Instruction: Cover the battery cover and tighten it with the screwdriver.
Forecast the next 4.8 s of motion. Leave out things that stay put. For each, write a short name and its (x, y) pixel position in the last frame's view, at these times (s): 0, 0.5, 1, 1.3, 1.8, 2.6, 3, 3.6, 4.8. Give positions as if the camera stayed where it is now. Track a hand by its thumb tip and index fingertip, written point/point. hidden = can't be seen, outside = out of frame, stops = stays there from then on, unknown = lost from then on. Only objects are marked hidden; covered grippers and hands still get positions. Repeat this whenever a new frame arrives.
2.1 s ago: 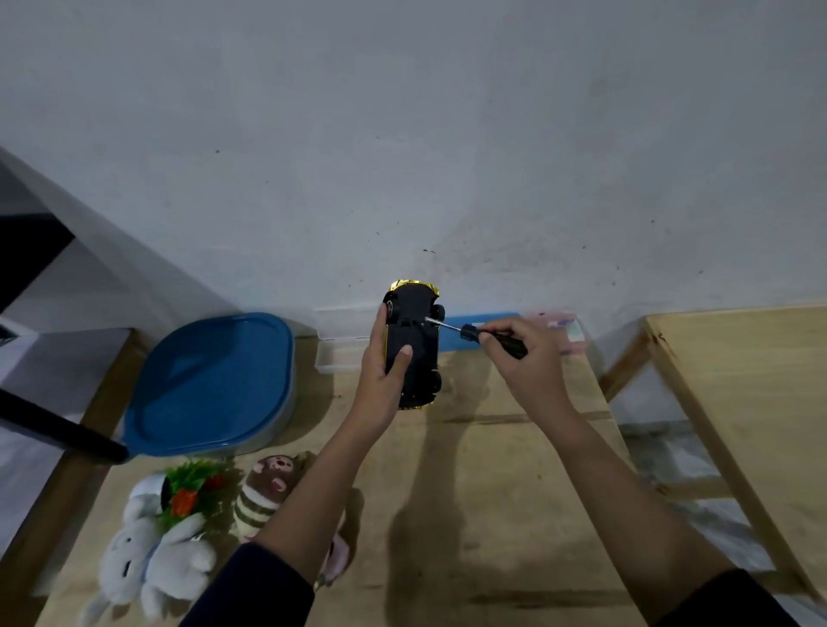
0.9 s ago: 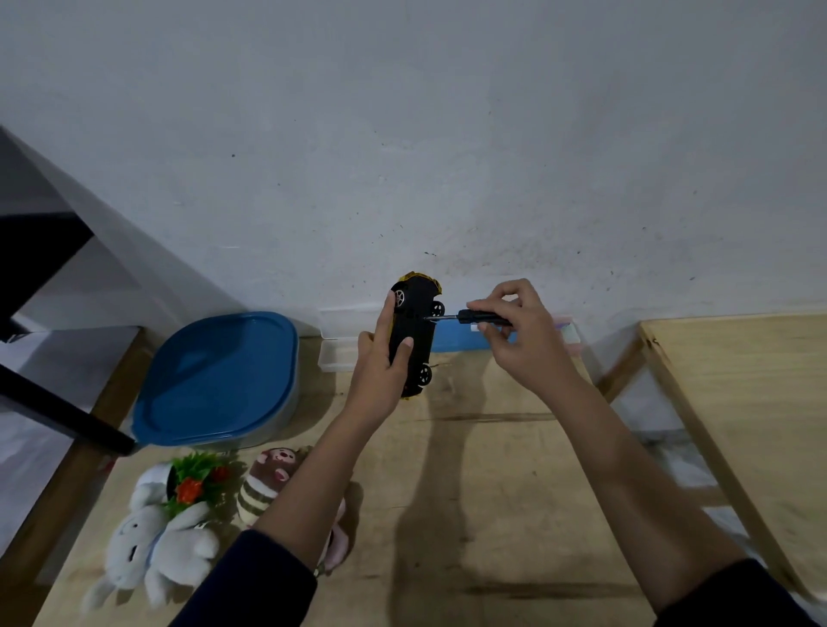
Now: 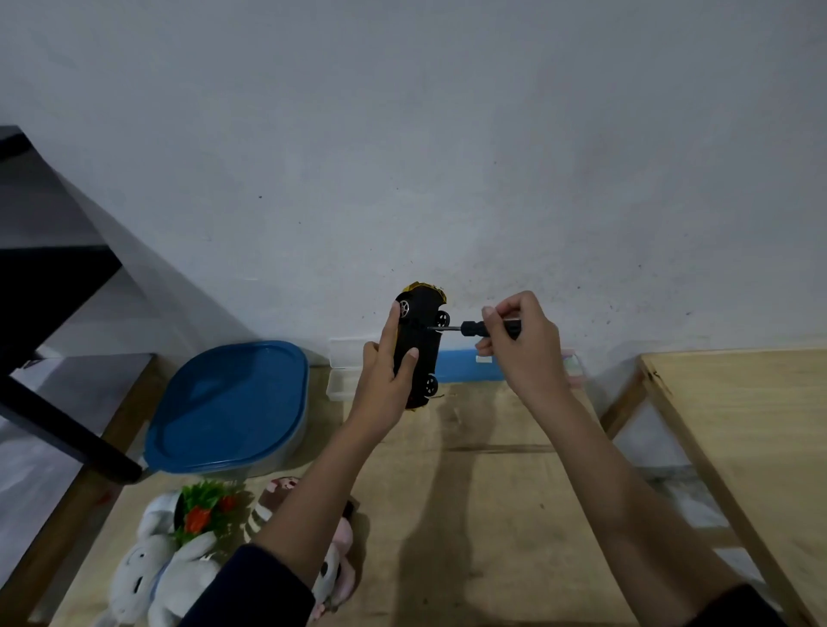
gold toy car: (419, 345) (423, 335) (433, 333) (440, 328) (442, 333) (449, 341) (453, 342) (483, 349) (486, 402)
black-handled screwdriver: (476, 328) (481, 320) (495, 319) (504, 320) (506, 321) (515, 332) (523, 335) (554, 345) (588, 406)
left hand: (414, 341)/(395, 298) (419, 328)/(399, 285) (429, 327)/(410, 282) (434, 323)/(416, 277) (437, 328)/(420, 281) (443, 335)/(427, 288) (449, 336)/(432, 290) (484, 342)/(465, 296) (502, 406)/(466, 389)
right hand: (484, 306)/(496, 311) (488, 307)/(499, 308) (495, 307)/(510, 302) (517, 294)/(526, 307) (514, 301)/(522, 309) (525, 307)/(528, 324) (521, 328)/(535, 327) (542, 341)/(552, 345) (583, 414)/(585, 409)

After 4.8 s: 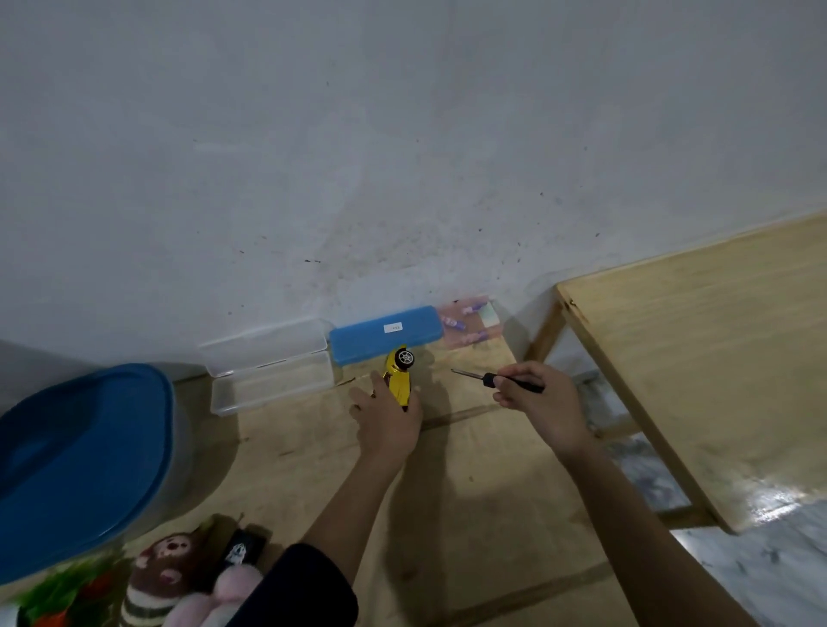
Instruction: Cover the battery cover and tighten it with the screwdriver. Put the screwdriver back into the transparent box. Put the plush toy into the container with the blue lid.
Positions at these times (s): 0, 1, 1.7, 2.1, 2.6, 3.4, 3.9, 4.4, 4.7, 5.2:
gold toy car: (399, 380) (431, 400) stops
black-handled screwdriver: (498, 380) (466, 375) (276, 367) (258, 380) (252, 369) (252, 369) hidden hidden hidden hidden
blue container lid: (75, 468) (75, 468) (75, 468) (75, 468) (75, 468) (75, 468) (75, 468) (75, 468) (69, 469) (25, 479)
left hand: (414, 385)/(374, 371) (428, 402)/(416, 371) (252, 394)/(200, 378) (254, 390)/(212, 376) (256, 384)/(220, 371) (227, 382)/(208, 379) (12, 482)/outside outside outside outside
right hand: (497, 381)/(499, 376) (470, 379)/(470, 374) (296, 378)/(289, 366) (290, 368)/(282, 356) (287, 374)/(285, 358) (300, 371)/(287, 360) (123, 421)/(111, 416) outside outside outside

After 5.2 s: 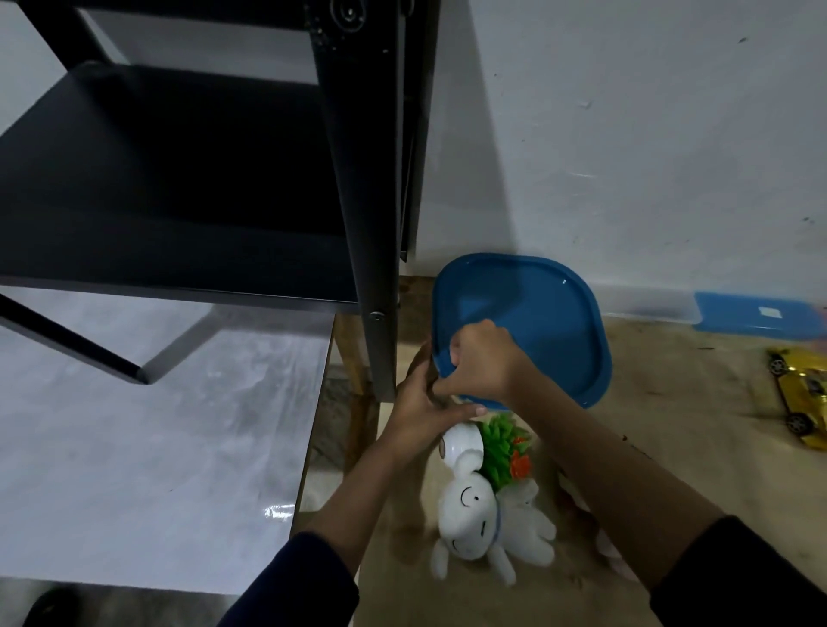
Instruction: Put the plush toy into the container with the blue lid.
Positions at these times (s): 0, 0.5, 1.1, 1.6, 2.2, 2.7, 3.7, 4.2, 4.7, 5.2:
blue container lid: (521, 331) (542, 323) (712, 422) stops
white plush dog: (492, 520) (492, 520) (492, 520) (492, 520) (492, 520) (499, 515) (502, 526) (525, 541) (545, 427) (490, 296)
striped bee and pink plush toys: (588, 517) (588, 517) (588, 517) (588, 517) (588, 517) (579, 469) (586, 484) (614, 490) (669, 400) (562, 304)
left hand: (484, 409)/(461, 348) (483, 410)/(466, 359) (487, 397)/(439, 349) (477, 397)/(441, 361) (507, 514)/(463, 472) (501, 515)/(468, 473) (497, 521)/(465, 483) (520, 541)/(486, 501) (537, 421)/(502, 380) (505, 283)/(468, 269)
right hand: (435, 382)/(464, 368) (470, 362)/(502, 359) (665, 453)/(707, 466) (671, 464)/(685, 466) (597, 513)/(614, 438) (556, 472)/(575, 415) (564, 498)/(588, 438) (588, 507)/(615, 441) (637, 414)/(679, 340) (542, 291)/(586, 260)

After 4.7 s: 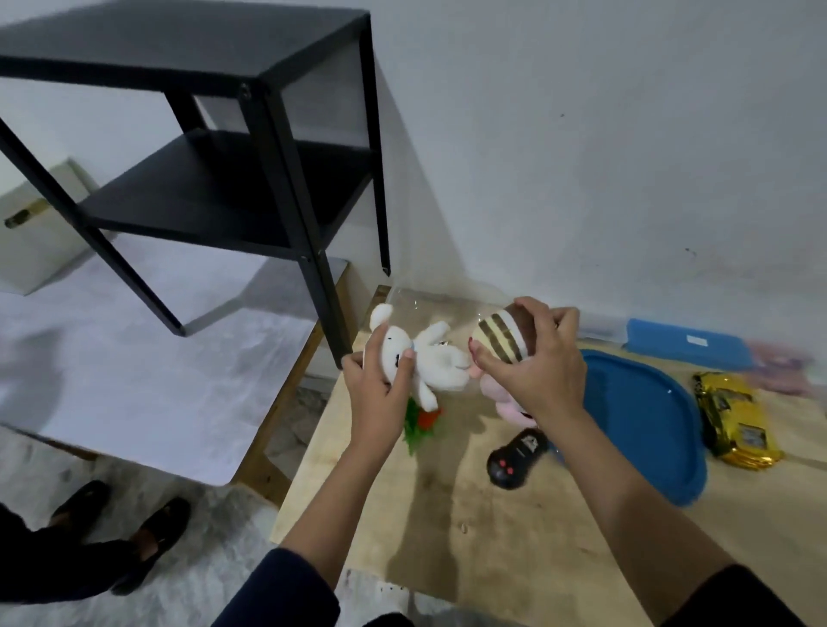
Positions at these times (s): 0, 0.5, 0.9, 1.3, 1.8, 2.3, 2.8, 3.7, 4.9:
white plush dog: (417, 359) (430, 305) (436, 321) (437, 325) (435, 327) (436, 328) (424, 313) stops
striped bee and pink plush toys: (505, 346) (470, 297) (471, 322) (465, 324) (464, 333) (465, 335) stops
small artificial potted plant: (417, 420) (417, 420) (417, 420) (417, 420) (417, 420) (417, 420) (417, 420) (395, 427) (437, 326)
black remote control: (517, 459) (517, 459) (517, 459) (517, 459) (517, 459) (517, 459) (517, 459) (511, 465) (507, 328)
left hand: (407, 350)/(388, 320) (436, 280)/(415, 271) (424, 307)/(418, 287) (416, 311)/(424, 284) (434, 298)/(430, 279) (424, 313)/(427, 290) (396, 351)/(392, 327) (379, 421)/(371, 399) (426, 323)/(425, 301)
right hand: (472, 348)/(513, 303) (451, 281)/(489, 263) (465, 303)/(486, 286) (457, 306)/(480, 291) (458, 312)/(488, 288) (457, 322)/(478, 299) (512, 376)/(507, 357) (494, 473)/(516, 449) (505, 327)/(513, 317)

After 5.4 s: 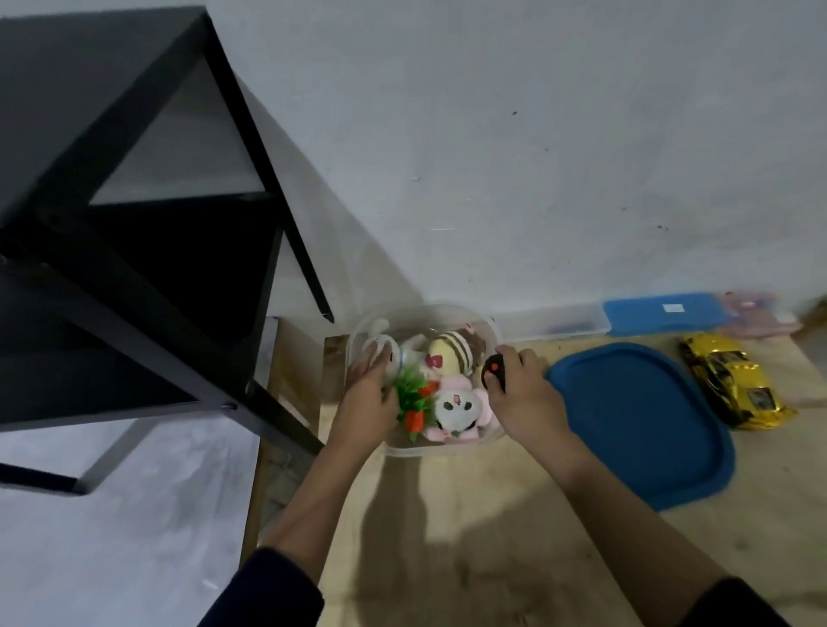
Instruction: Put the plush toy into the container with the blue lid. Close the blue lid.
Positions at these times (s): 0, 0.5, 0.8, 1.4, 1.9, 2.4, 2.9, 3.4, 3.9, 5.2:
black remote control: (495, 372) (487, 361) (476, 349) hidden hidden hidden hidden hidden hidden (515, 370)
left hand: (386, 381)/(388, 337) (424, 341)/(422, 327) (424, 337)/(421, 327) (422, 337)/(421, 332) (420, 341)/(421, 323) (418, 339)/(421, 324) (417, 338)/(420, 328) (418, 337)/(419, 326) (429, 322)/(434, 335) (578, 430)/(559, 389)
right hand: (490, 371)/(496, 353) (478, 364)/(486, 338) (475, 357)/(485, 337) (449, 357)/(470, 327) (433, 353)/(471, 331) (441, 361)/(466, 326) (447, 360)/(463, 338) (448, 356)/(462, 325) (462, 354)/(460, 316) (723, 452)/(730, 427)

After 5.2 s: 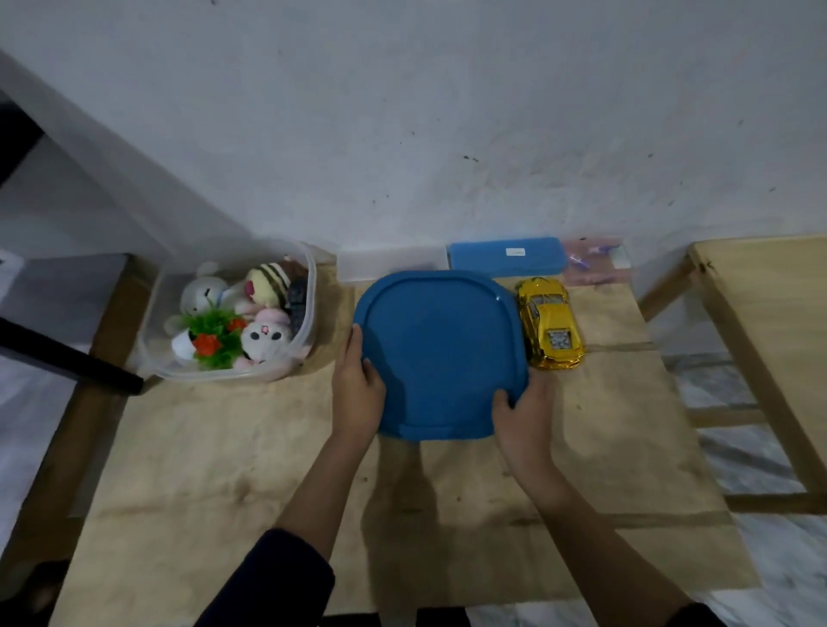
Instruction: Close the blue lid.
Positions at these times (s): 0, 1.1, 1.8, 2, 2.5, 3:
blue container lid: (439, 354) (232, 310) (241, 308) (242, 309) (235, 308) (221, 307)
left hand: (363, 361)/(352, 321) (162, 333)/(148, 287) (199, 279)/(187, 248) (209, 278)/(189, 243) (193, 280)/(165, 248) (180, 310)/(145, 274)
right hand: (500, 386)/(516, 363) (296, 310)/(298, 316) (268, 275)/(296, 238) (278, 272)/(301, 239) (275, 281)/(296, 240) (253, 297)/(295, 262)

